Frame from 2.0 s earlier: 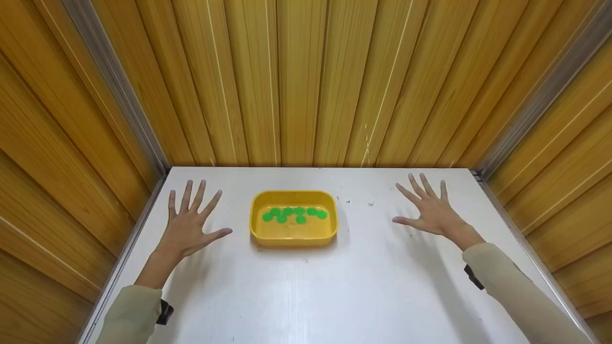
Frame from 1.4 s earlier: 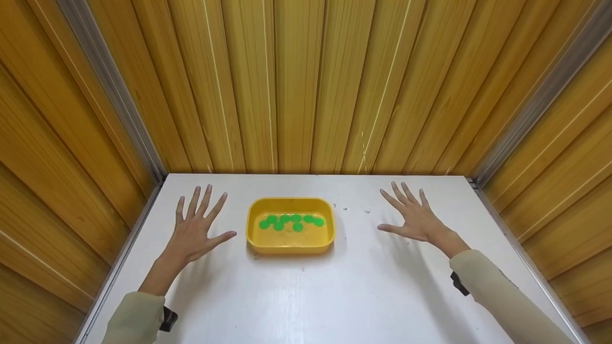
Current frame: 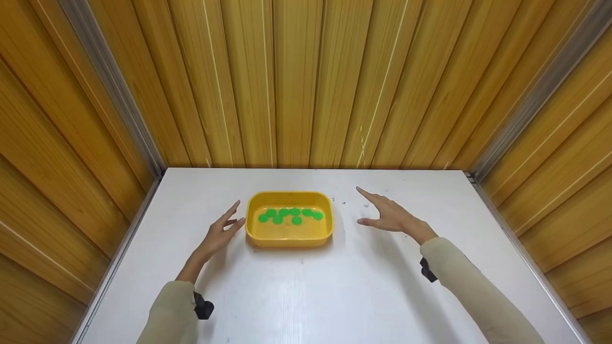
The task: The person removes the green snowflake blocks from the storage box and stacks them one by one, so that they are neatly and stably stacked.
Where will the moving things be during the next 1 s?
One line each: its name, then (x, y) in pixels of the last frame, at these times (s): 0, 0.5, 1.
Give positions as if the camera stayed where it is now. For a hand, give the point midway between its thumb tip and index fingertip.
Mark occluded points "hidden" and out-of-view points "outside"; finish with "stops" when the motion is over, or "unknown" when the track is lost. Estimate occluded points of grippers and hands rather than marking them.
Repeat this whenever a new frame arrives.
left hand: (246, 213) (256, 220) (257, 225)
right hand: (363, 208) (346, 206) (331, 205)

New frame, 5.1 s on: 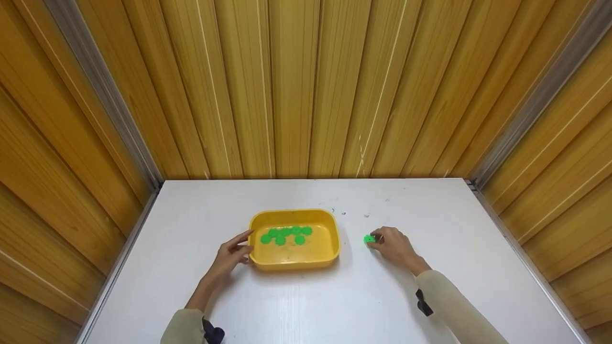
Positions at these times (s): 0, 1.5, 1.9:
right hand: (375, 244) (371, 233) (347, 220)

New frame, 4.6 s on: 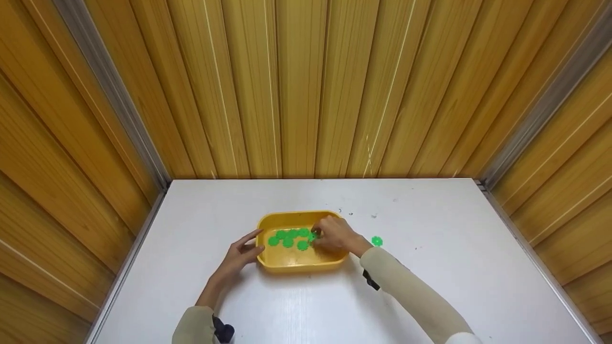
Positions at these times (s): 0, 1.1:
green snowflake block: (313, 236) (355, 221)
right hand: (317, 241) (359, 227)

